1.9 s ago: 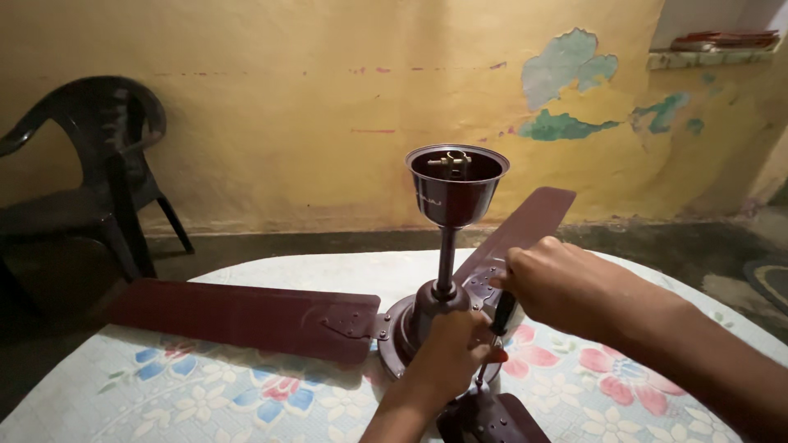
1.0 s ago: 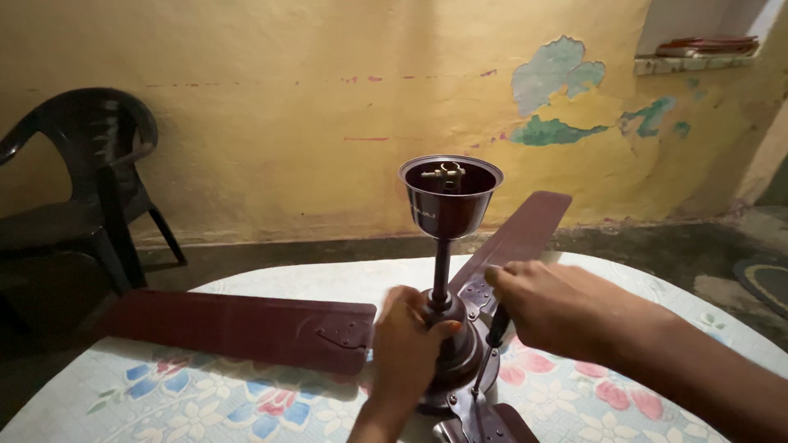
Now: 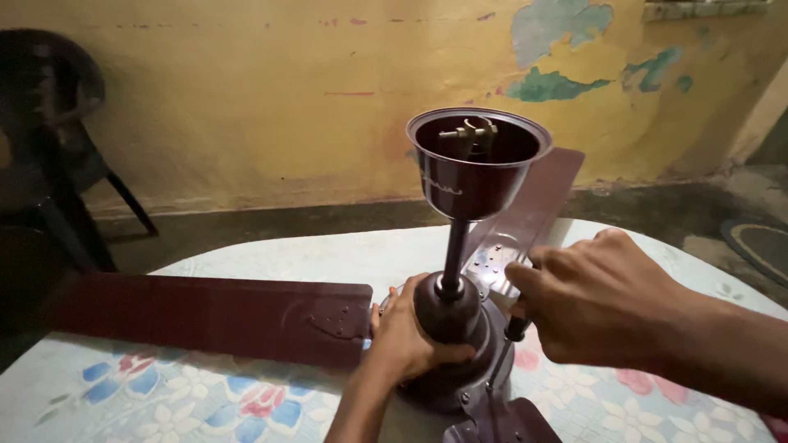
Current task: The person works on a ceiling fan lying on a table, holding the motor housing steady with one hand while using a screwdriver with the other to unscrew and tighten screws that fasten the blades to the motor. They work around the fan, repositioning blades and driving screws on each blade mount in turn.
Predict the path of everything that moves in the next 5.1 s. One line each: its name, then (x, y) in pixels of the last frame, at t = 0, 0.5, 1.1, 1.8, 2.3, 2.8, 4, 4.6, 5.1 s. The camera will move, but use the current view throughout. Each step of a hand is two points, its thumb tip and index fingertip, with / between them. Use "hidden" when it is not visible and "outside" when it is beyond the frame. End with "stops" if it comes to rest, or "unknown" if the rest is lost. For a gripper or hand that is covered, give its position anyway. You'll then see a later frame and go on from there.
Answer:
maroon ceiling fan: (448, 313) (447, 310) (447, 312) (453, 309) (453, 306) (452, 308) (451, 312) (449, 310) (463, 328)
black-handled screwdriver: (513, 335) (513, 326) (534, 334) (501, 332) (500, 338) (502, 339) (512, 355) (518, 302) (456, 317)
left hand: (470, 360)/(432, 280) (468, 352)/(433, 274) (469, 357)/(428, 277) (478, 349)/(433, 276) (479, 350)/(435, 276) (478, 351)/(436, 276) (478, 354)/(428, 279) (459, 337)/(399, 277) (387, 352)/(355, 353)
right hand: (534, 308)/(535, 291) (537, 311)/(528, 291) (575, 308)/(589, 302) (540, 312)/(520, 314) (538, 313)/(516, 317) (543, 317)/(521, 319) (545, 346)/(555, 337) (543, 282)/(541, 279) (497, 281)/(462, 287)

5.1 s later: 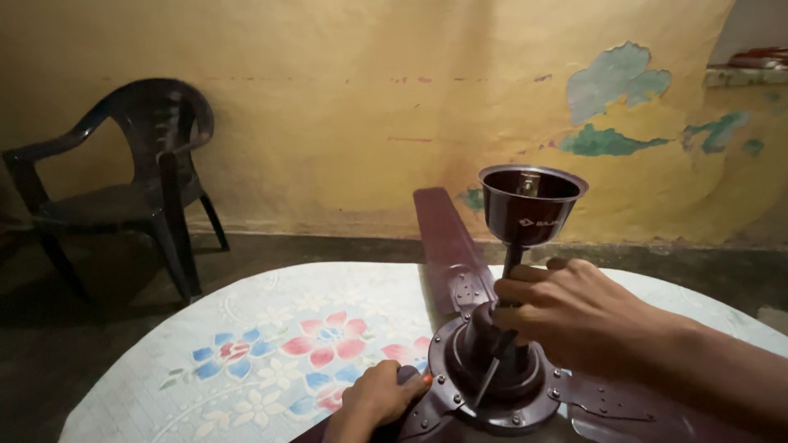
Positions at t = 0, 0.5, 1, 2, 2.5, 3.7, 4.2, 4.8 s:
black-handled screwdriver: (500, 351) (482, 346) (480, 346) (483, 341) (482, 345) (480, 347) (468, 332) (462, 332)
left hand: (429, 381)/(397, 379) (435, 383)/(404, 380) (435, 383)/(406, 382) (433, 386)/(405, 383) (435, 385)/(403, 380) (439, 388)/(410, 389) stops
right hand: (541, 321)/(508, 323) (509, 322)/(491, 321) (501, 317)/(486, 318) (499, 325)/(490, 320) (499, 324)/(489, 320) (502, 327)/(508, 323) (492, 311)/(483, 307) (483, 317)/(464, 308)

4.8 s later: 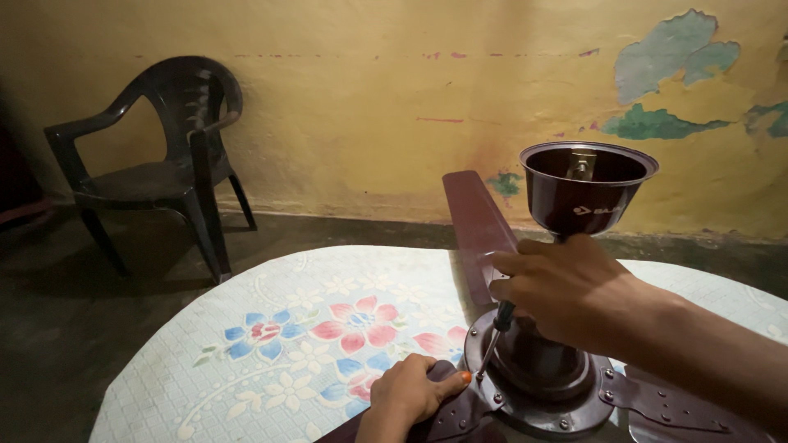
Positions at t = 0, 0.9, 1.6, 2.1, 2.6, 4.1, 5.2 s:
maroon ceiling fan: (543, 357) (545, 358) (510, 324) (490, 322) (491, 335) (502, 351) (503, 349)
black-handled screwdriver: (501, 324) (498, 328) (635, 358) (643, 406) (695, 436) (584, 293) (568, 280)
left hand: (470, 381)/(437, 380) (466, 381)/(430, 371) (477, 431)/(434, 351) (437, 410)/(418, 336) (425, 357)/(413, 312) (502, 298)/(509, 317) (502, 304)/(504, 319)
right hand: (524, 309)/(504, 298) (508, 305)/(529, 300) (668, 339)/(669, 356) (676, 391)/(693, 425) (721, 423)/(718, 423) (624, 282)/(600, 281) (600, 265)/(567, 264)

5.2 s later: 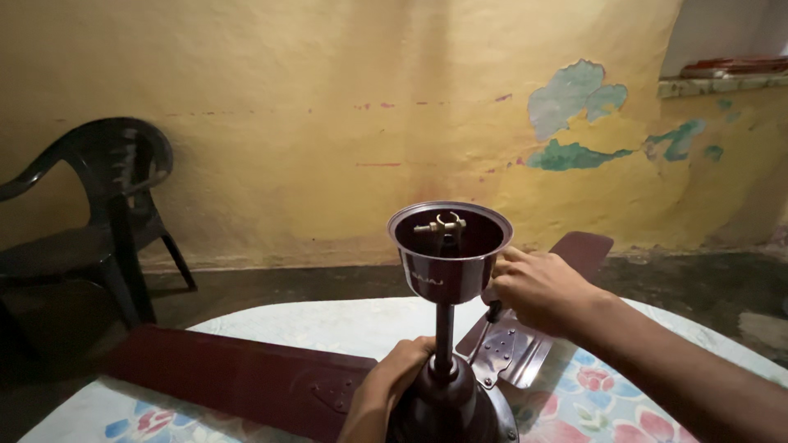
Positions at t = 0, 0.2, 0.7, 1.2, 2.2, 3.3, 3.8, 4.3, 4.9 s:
black-handled screwdriver: (491, 316) (485, 314) (484, 314) (480, 310) (477, 314) (485, 323) (470, 318) (479, 322) (471, 335)
left hand: (438, 346)/(443, 361) (440, 345)/(451, 356) (440, 344)/(446, 360) (437, 341)/(449, 356) (444, 349)/(453, 370) (410, 351)/(439, 348) (422, 369)/(446, 355) (421, 349)/(435, 360) (443, 349)/(451, 370)
right hand: (518, 300)/(490, 301) (512, 294)/(486, 296) (508, 293)/(482, 289) (499, 289)/(485, 286) (485, 305)/(478, 302) (503, 315)/(495, 301) (460, 293)/(442, 286) (494, 310)/(488, 301) (480, 299)/(466, 295)

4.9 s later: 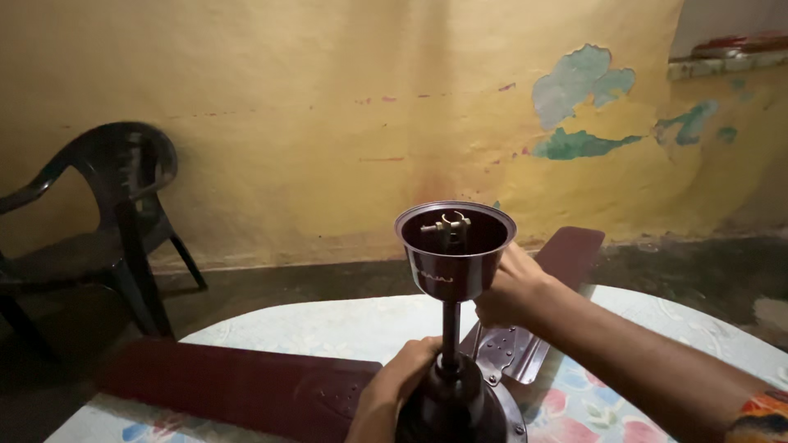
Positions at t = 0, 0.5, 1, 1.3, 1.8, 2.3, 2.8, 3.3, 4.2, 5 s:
maroon ceiling fan: (451, 394) (448, 397) (442, 395) (444, 394) (441, 394) (451, 386) (458, 380) (459, 374) (457, 380) (465, 393)
black-handled screwdriver: (479, 330) (477, 317) (473, 316) (475, 316) (471, 327) (530, 307) (562, 382) (545, 378) (541, 385) (535, 406)
left hand: (451, 344)/(460, 364) (442, 351)/(445, 369) (426, 349)/(441, 356) (417, 337)/(449, 338) (439, 347)/(452, 363) (435, 328)/(445, 350) (417, 337)/(429, 328) (420, 333)/(432, 343) (421, 337)/(432, 342) (421, 356)/(426, 362)
right hand: (487, 294)/(473, 290) (460, 291)/(440, 276) (450, 287)/(424, 272) (476, 291)/(434, 275) (482, 298)/(461, 283) (545, 304)/(537, 302) (583, 379)/(567, 370) (571, 376)/(548, 371) (570, 381)/(543, 378) (552, 419)/(553, 393)

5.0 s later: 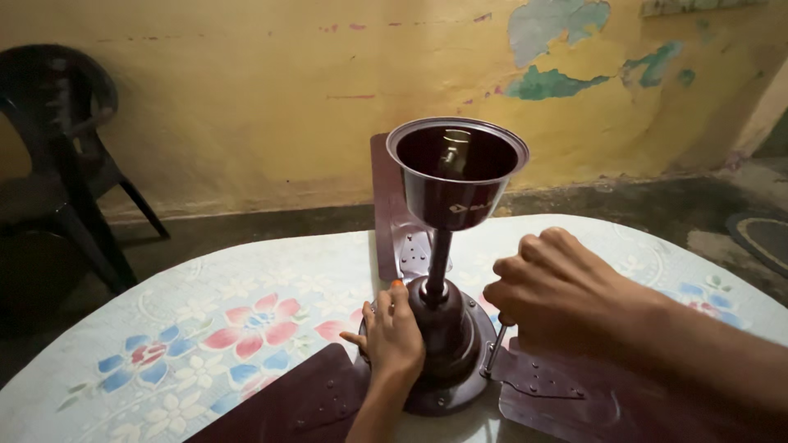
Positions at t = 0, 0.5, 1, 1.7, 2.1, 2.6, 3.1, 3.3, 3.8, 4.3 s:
maroon ceiling fan: (438, 320) (437, 313) (435, 310) (435, 311) (439, 316) (439, 318) (436, 309) stops
black-handled screwdriver: (505, 322) (512, 311) (518, 291) (510, 298) (509, 306) (505, 319) (513, 302) (524, 292) (483, 323) (473, 341)
left hand: (397, 289)/(402, 295) (403, 305)/(397, 282) (397, 287)/(403, 291) (398, 286)/(406, 295) (404, 294)/(402, 290) (400, 295)/(405, 300) (403, 287)/(402, 295) (370, 322)/(352, 317) (358, 351)/(330, 354) (356, 351)/(329, 359)
right hand: (519, 332)/(521, 310) (532, 304)/(532, 303) (542, 280)/(522, 283) (532, 286)/(526, 284) (532, 294)/(537, 282) (526, 293)/(529, 283) (540, 294)/(545, 285) (534, 296)/(543, 278) (515, 320)/(502, 319) (499, 327)/(486, 324)

